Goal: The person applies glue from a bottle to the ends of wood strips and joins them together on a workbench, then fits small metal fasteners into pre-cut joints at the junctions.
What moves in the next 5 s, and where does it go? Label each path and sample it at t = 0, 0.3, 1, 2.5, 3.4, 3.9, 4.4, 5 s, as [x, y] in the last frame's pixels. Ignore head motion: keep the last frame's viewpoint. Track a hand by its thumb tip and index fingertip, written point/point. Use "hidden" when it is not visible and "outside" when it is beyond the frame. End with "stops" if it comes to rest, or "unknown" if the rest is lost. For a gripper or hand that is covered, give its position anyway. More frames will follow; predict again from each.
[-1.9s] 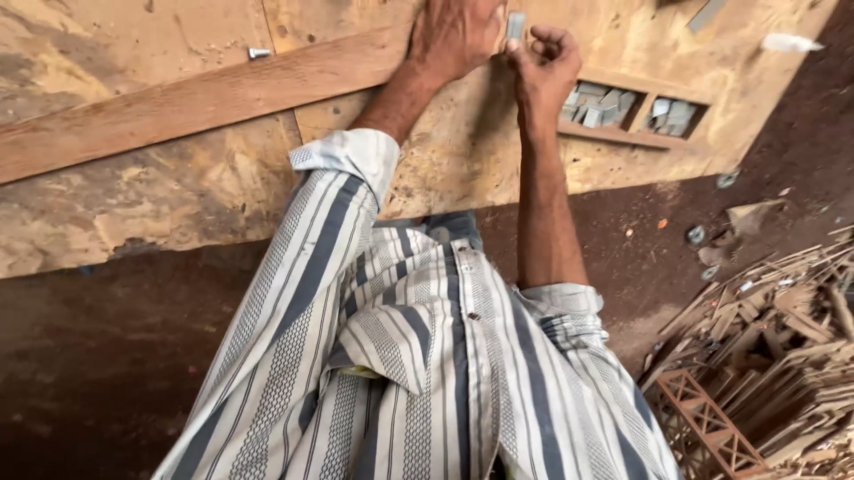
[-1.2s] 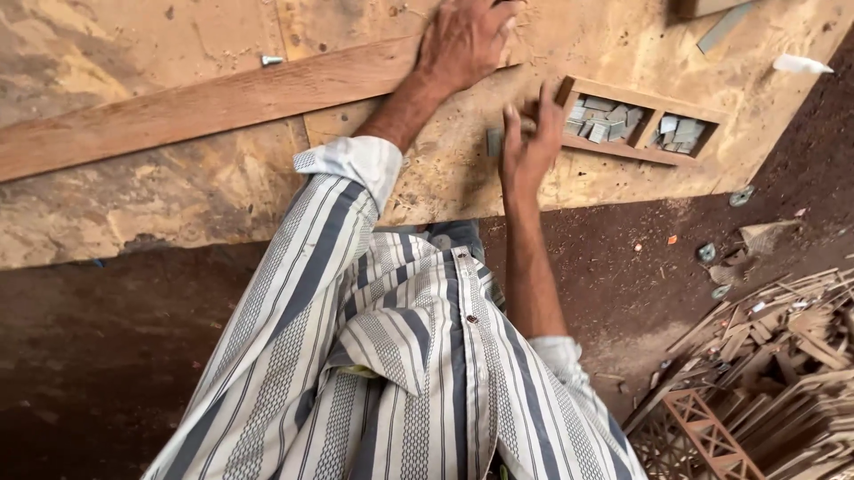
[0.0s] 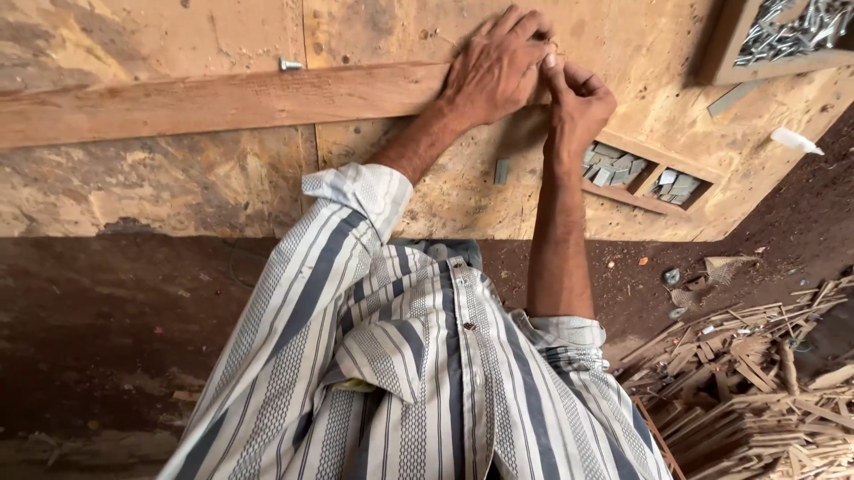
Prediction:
long wood strip: [229, 101] [227, 104] [233, 108] [222, 110] [226, 127] [229, 115] [181, 107] [140, 58]
left hand: [533, 59]/[533, 56] [531, 59]/[523, 57] [527, 63]/[518, 62] [520, 61]/[519, 66] [526, 78]/[522, 62] [507, 77]/[513, 32] [493, 95]/[500, 16] [493, 58]/outside
right hand: [553, 59]/[560, 62] [546, 60]/[554, 69] [554, 65]/[552, 73] [540, 63]/[552, 71] [548, 70]/[545, 78] [521, 39]/[529, 56] [518, 49]/[519, 45] outside/[538, 3]

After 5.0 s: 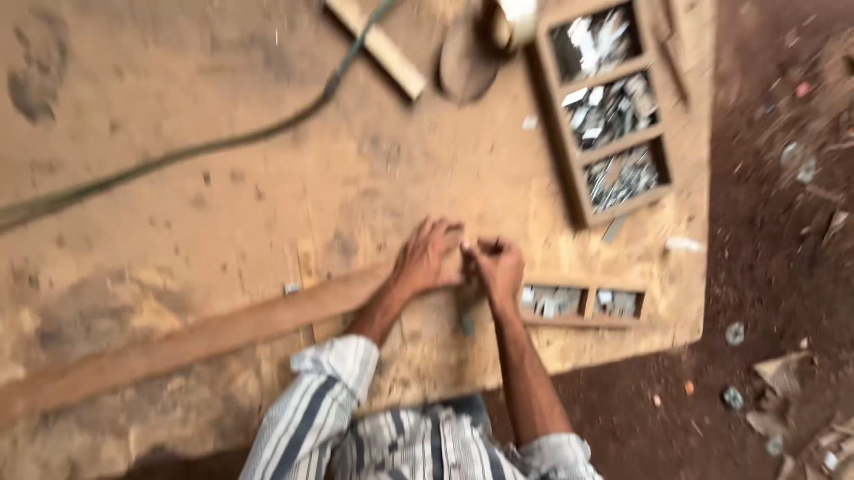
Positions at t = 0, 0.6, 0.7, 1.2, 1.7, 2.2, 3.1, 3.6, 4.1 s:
long wood strip: [233, 332] [229, 263] [232, 263] [224, 297] [255, 303] [260, 301] [261, 297] [249, 290] [251, 271]
left hand: [463, 280]/[462, 237] [471, 253]/[475, 214] [473, 252]/[477, 212] [449, 270]/[439, 211] [416, 263]/[389, 231] [419, 261]/[392, 227] [420, 269]/[393, 233] [407, 252]/[382, 222] [409, 238]/[388, 212]
right hand: [468, 242]/[483, 243] [487, 226]/[492, 227] [489, 225]/[494, 225] [494, 239]/[502, 228] [467, 226]/[488, 215] [483, 212]/[490, 218] [479, 281]/[482, 269] [484, 304]/[486, 294] [484, 318]/[487, 308]

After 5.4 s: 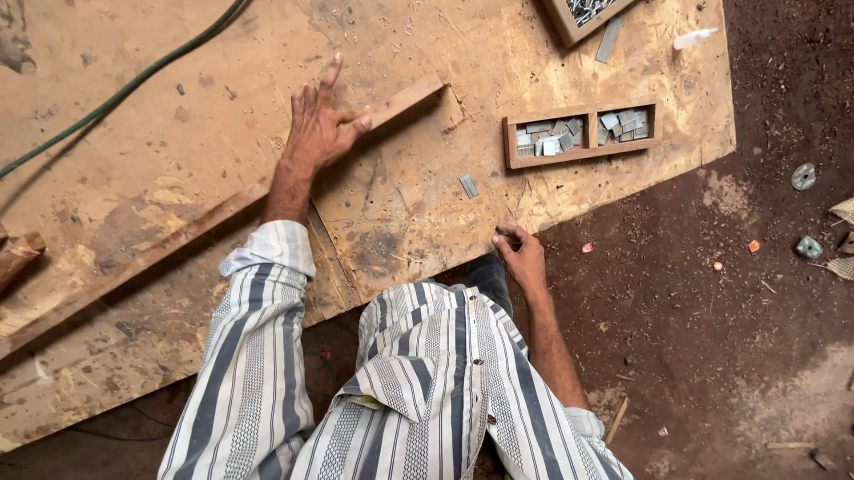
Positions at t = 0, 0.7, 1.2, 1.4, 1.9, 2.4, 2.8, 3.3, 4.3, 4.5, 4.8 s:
long wood strip: [220, 219] [199, 239] [217, 305] stops
small white glue bottle: [693, 39] [693, 39] [693, 39] [693, 39] [627, 98] [469, 135] [401, 150] [412, 140] [428, 114] [420, 120] [415, 120]
left hand: [367, 123]/[358, 113] [340, 141]/[309, 125] [340, 224]/[310, 213] [358, 287]/[339, 280] [380, 334]/[367, 328] [396, 340]/[388, 341] [414, 361]/[410, 361] [416, 335]/[416, 336] stops
right hand: [495, 240]/[502, 226] [509, 235]/[514, 219] [563, 206]/[565, 191] [584, 163]/[589, 151] [614, 80]/[630, 62] [496, 106]/[494, 90] [426, 117]/[432, 102] [437, 108]/[451, 99] [456, 86]/[469, 77] [446, 88]/[453, 76] [444, 90]/[449, 76]

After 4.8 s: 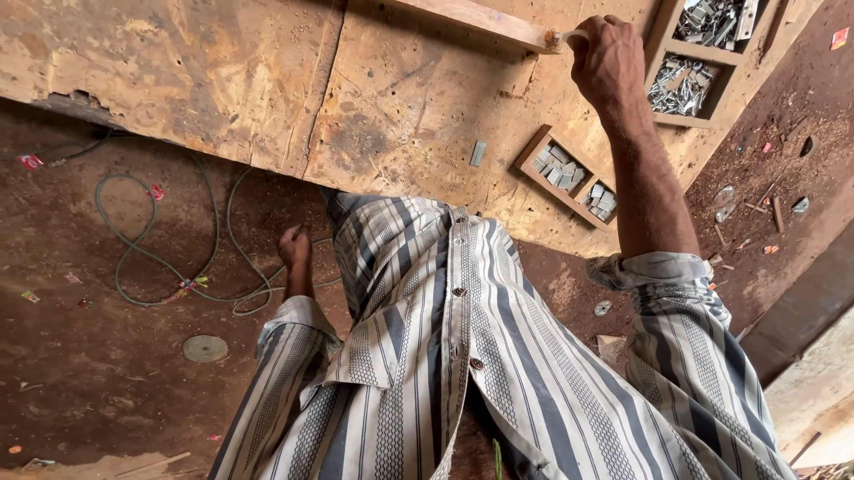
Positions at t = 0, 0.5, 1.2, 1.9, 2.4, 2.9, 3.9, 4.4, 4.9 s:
long wood strip: [460, 15] [460, 15] [460, 15] [460, 15] [460, 15] outside outside outside outside
small white glue bottle: [576, 36] [576, 48] [579, 58] [577, 44] [584, 40] [637, 101] [631, 26] [608, 14] [596, 19]
right hand: [577, 39]/[588, 32] [581, 50]/[587, 45] [581, 61]/[587, 56] [580, 46]/[584, 49] [582, 39]/[582, 42] [625, 123]/[613, 105] [568, 54]/[570, 49] [558, 44]/[559, 42] [553, 54]/[554, 51]

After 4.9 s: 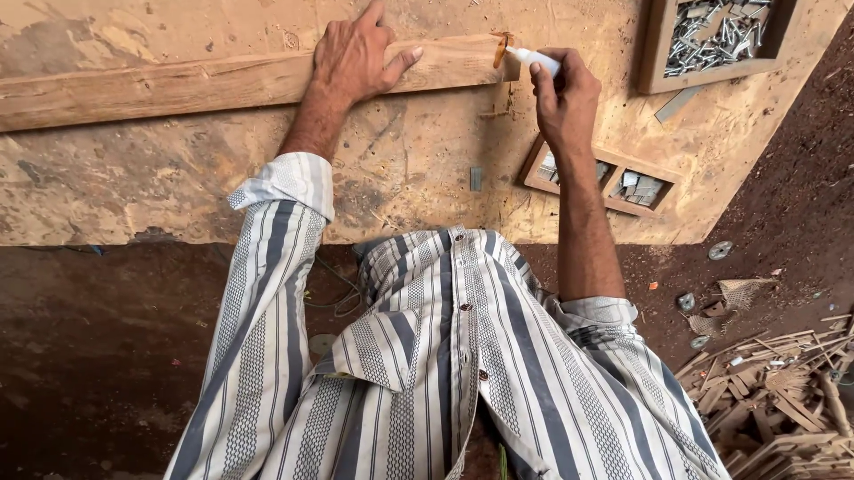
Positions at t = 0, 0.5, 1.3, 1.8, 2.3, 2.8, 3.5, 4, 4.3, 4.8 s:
long wood strip: [240, 83] [241, 64] [242, 68] [223, 73] [247, 74] [252, 75] [259, 56] stops
small white glue bottle: [538, 60] [534, 79] [534, 84] [551, 82] [550, 87] [553, 80] [544, 70] stops
left hand: [416, 55]/[376, 54] [415, 41]/[369, 53] [417, 59]/[381, 40] [377, 85]/[371, 15] [391, 77]/[367, 36] [383, 69]/[378, 56] [392, 74]/[377, 79] [396, 74]/[391, 80] stops
right hand: [540, 64]/[542, 58] [535, 83]/[537, 77] [536, 88]/[538, 82] [556, 88]/[551, 83] [553, 95]/[549, 83] [555, 86]/[554, 76] [547, 71]/[549, 64] stops

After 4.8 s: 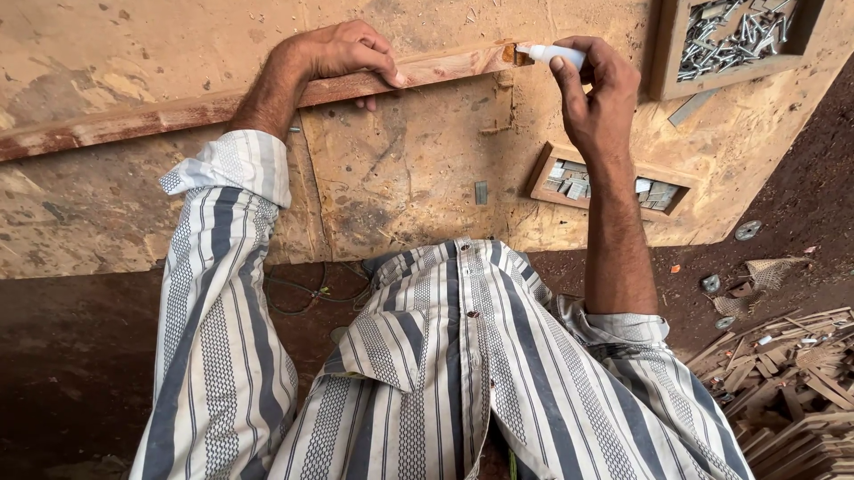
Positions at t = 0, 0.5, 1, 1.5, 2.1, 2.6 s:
long wood strip: [224, 109] [212, 113] [285, 94] [291, 95] stops
small white glue bottle: [555, 56] [559, 63] [559, 62] [560, 71] [558, 76] [556, 83]
left hand: [396, 80]/[396, 83] [388, 64]/[392, 92] [387, 68]/[386, 101] [379, 76]/[379, 108] stops
right hand: [559, 56]/[562, 51] [564, 66]/[564, 56] [563, 64]/[563, 57] [564, 72]/[565, 63] [562, 78]/[564, 66] [560, 87]/[561, 77]

